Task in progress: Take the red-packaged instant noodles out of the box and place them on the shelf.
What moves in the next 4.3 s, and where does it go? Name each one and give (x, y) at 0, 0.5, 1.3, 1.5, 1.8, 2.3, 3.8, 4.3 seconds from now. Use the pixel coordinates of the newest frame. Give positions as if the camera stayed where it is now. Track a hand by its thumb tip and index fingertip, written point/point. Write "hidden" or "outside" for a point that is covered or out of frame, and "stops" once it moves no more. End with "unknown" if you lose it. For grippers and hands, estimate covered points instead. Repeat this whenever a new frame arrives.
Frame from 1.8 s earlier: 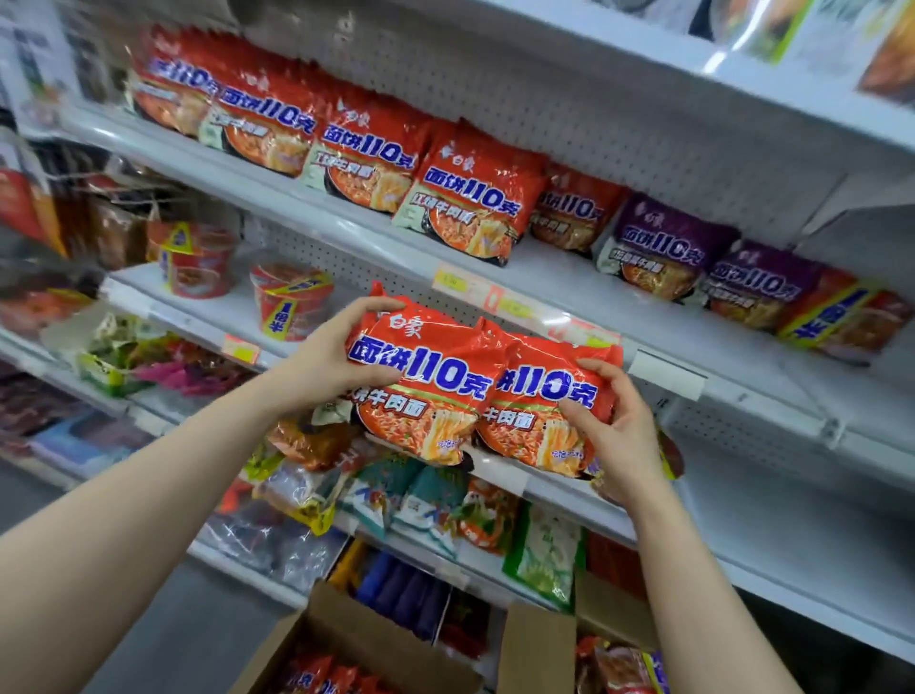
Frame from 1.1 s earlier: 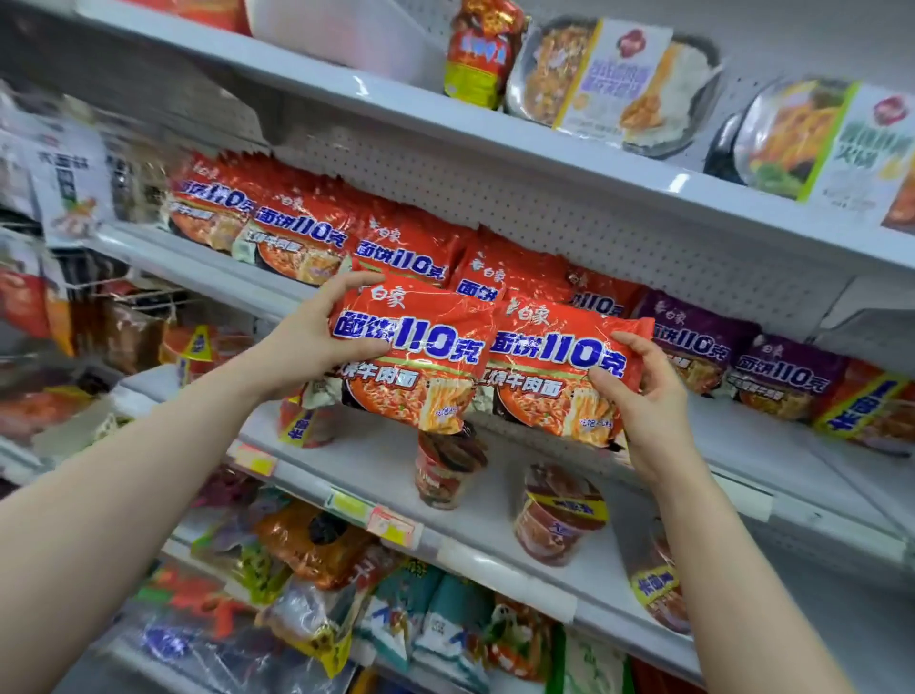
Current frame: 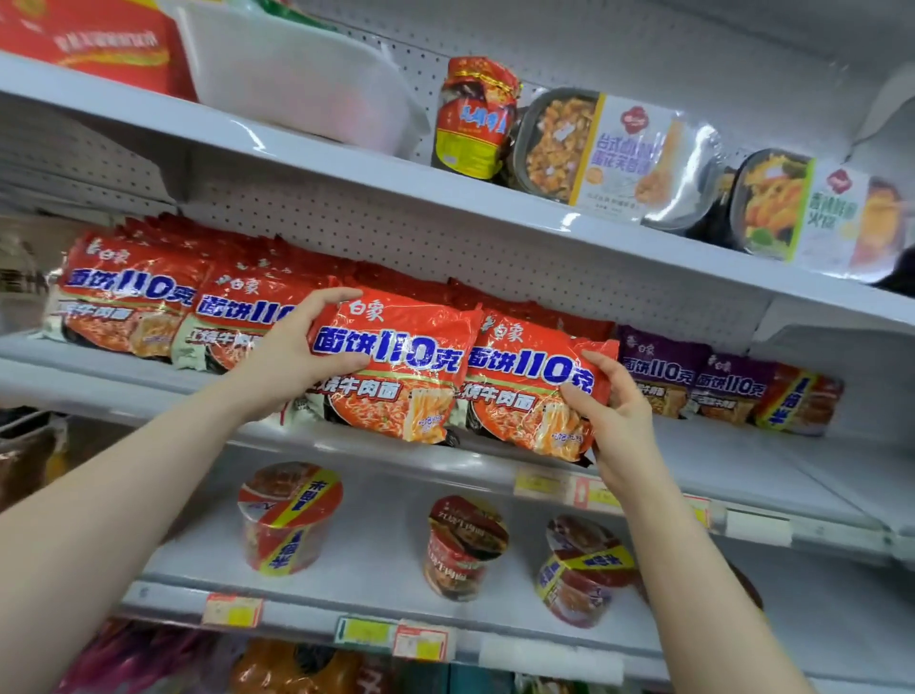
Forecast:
red instant noodle packet: (536, 384) (646, 395) (599, 357) (580, 358) (578, 356) (651, 382) hidden hidden
red instant noodle packet: (389, 363) (530, 386) (540, 309) (536, 310) (534, 309) (602, 343) (613, 369) (599, 359)
left hand: (366, 360)/(365, 294) (508, 380)/(501, 323) (532, 303)/(512, 264) (533, 303)/(511, 262) (530, 303)/(511, 262) (593, 336)/(571, 290) (591, 412)/(594, 394) (587, 410)/(584, 389)
right hand: (563, 388)/(579, 358) (688, 398)/(697, 370) (611, 354)/(620, 333) (591, 363)/(601, 344) (599, 361)/(606, 342) (650, 331)/(647, 321) (640, 406)/(617, 384) (612, 414)/(592, 382)

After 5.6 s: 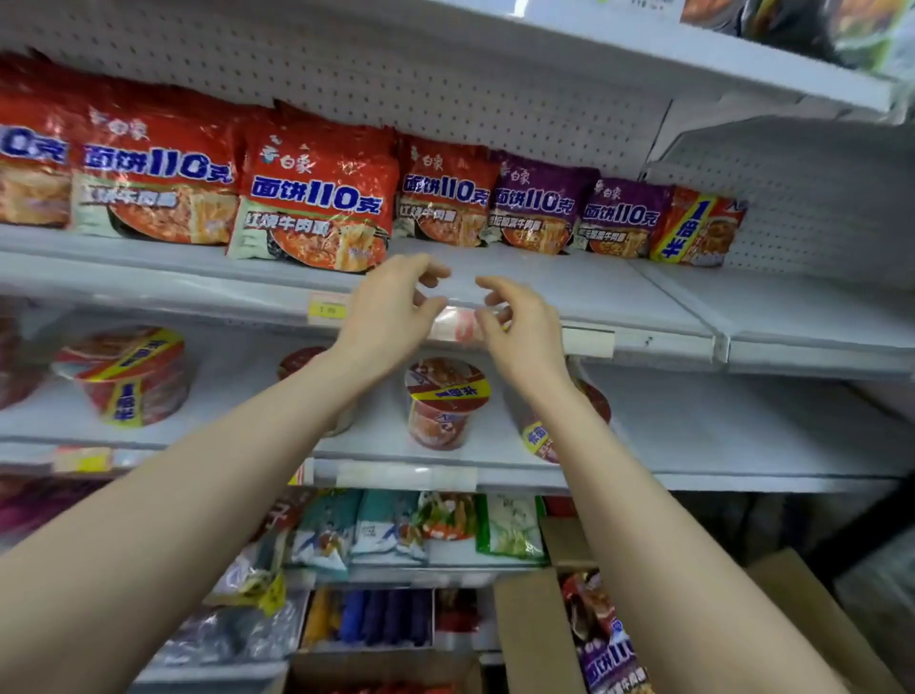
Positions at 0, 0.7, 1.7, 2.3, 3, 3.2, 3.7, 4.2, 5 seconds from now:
left hand: (443, 297)/(445, 271) (326, 602)/(334, 584) outside outside outside outside outside outside outside
right hand: (484, 309)/(479, 277) (381, 611)/(378, 585) outside outside outside outside outside outside outside

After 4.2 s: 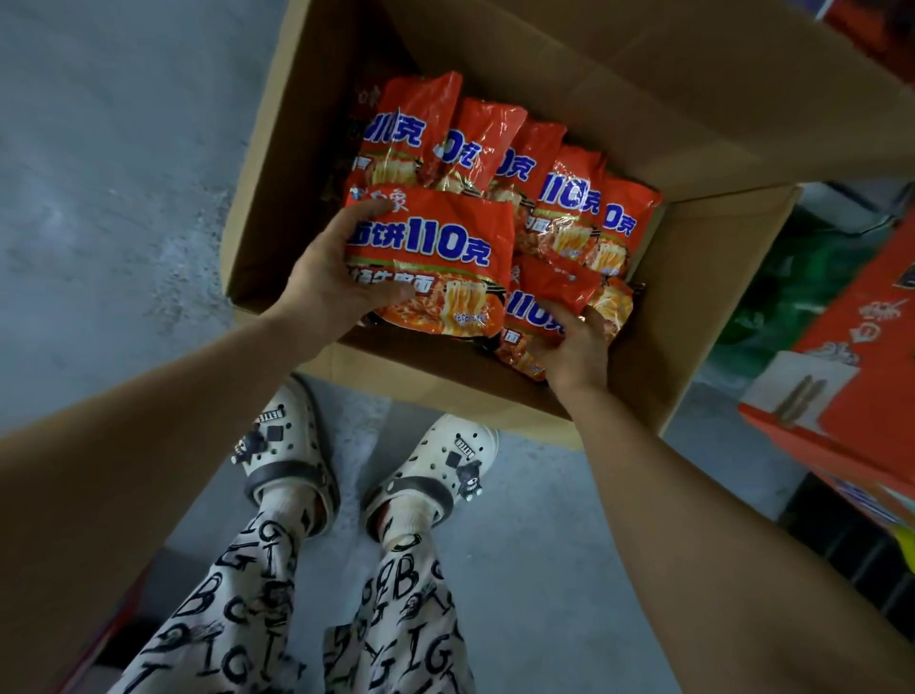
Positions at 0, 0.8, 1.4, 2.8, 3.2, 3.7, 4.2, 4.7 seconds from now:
red instant noodle packet: (543, 315) (586, 315) hidden hidden hidden hidden hidden hidden
left hand: (411, 289)/(388, 205) (406, 291)/(387, 172) unknown
right hand: (530, 342)/(542, 302) (563, 327)/(593, 286) unknown

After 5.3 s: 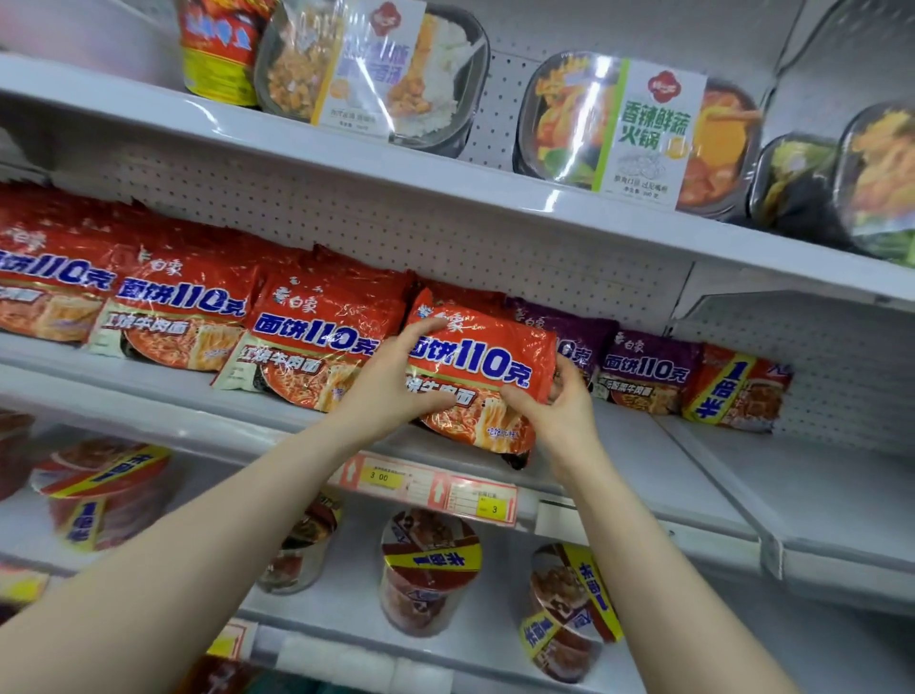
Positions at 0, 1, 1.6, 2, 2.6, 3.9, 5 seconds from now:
red instant noodle packet: (476, 375) (470, 362) (465, 348) (464, 348) (476, 355) hidden hidden
left hand: (460, 401)/(449, 320) (443, 394)/(458, 369) (432, 376)/(451, 347) (425, 377)/(450, 349) (398, 414)/(399, 382) outside outside
right hand: (501, 387)/(540, 353) (502, 396)/(490, 359) (483, 389)/(478, 335) (486, 388)/(481, 336) (442, 417)/(437, 375) outside outside

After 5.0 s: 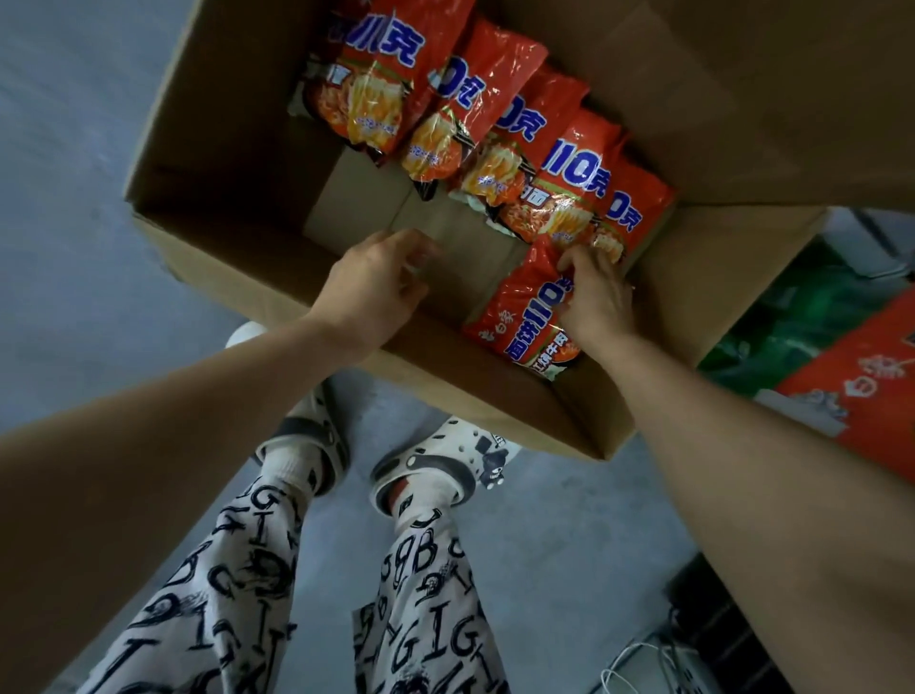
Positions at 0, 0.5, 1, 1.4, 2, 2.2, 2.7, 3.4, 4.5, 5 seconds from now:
red instant noodle packet: (532, 318) (539, 332) (518, 252) (423, 173) (203, 5) outside outside hidden hidden hidden
red instant noodle packet: (375, 69) (375, 69) (375, 69) (375, 69) (434, 92) (454, 100) (451, 80) (551, 138) hidden hidden
left hand: (416, 279)/(435, 248) (427, 283)/(444, 254) (446, 256)/(433, 159) (372, 154)/outside (165, 37)/outside outside outside unknown
right hand: (559, 311)/(560, 271) (558, 320)/(556, 271) (557, 244)/(581, 217) (484, 181)/(498, 147) (431, 35)/outside (386, 61)/outside (379, 19)/(377, 19) (535, 127)/outside unknown

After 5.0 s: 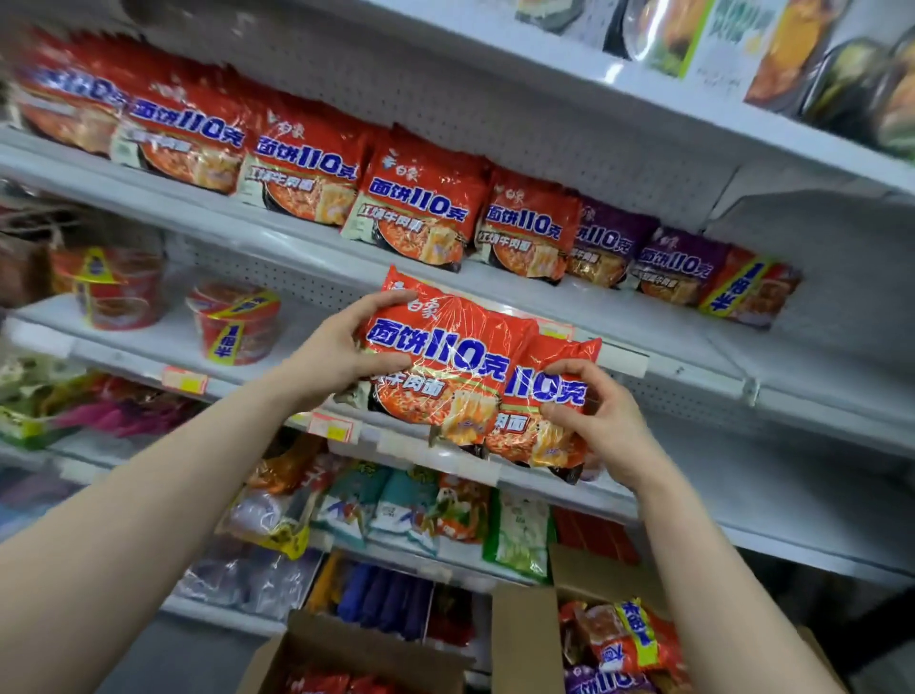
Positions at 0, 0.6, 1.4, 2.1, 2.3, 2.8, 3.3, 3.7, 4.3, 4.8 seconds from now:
red instant noodle packet: (440, 361) (441, 257) (432, 224) (509, 241) (520, 242) (521, 240) (528, 240) stops
red instant noodle packet: (540, 401) (573, 269) (530, 230) hidden hidden hidden hidden hidden hidden hidden
left hand: (410, 361)/(414, 297) (420, 252)/(416, 188) (420, 224)/(413, 167) (498, 235)/(496, 179) (510, 239)/(508, 183) (485, 270)/(496, 243) (495, 269)/(511, 237) (492, 266)/(510, 234) (465, 283)/(471, 255) (375, 403)/(381, 388)
right hand: (542, 411)/(549, 376) (583, 282)/(593, 248) (535, 237)/(538, 216) (543, 250)/(578, 201) (553, 258)/(591, 211) (544, 257)/(564, 208) (524, 273)/(539, 226) (524, 272)/(537, 227) (495, 281)/(498, 247) (416, 426)/(408, 401)

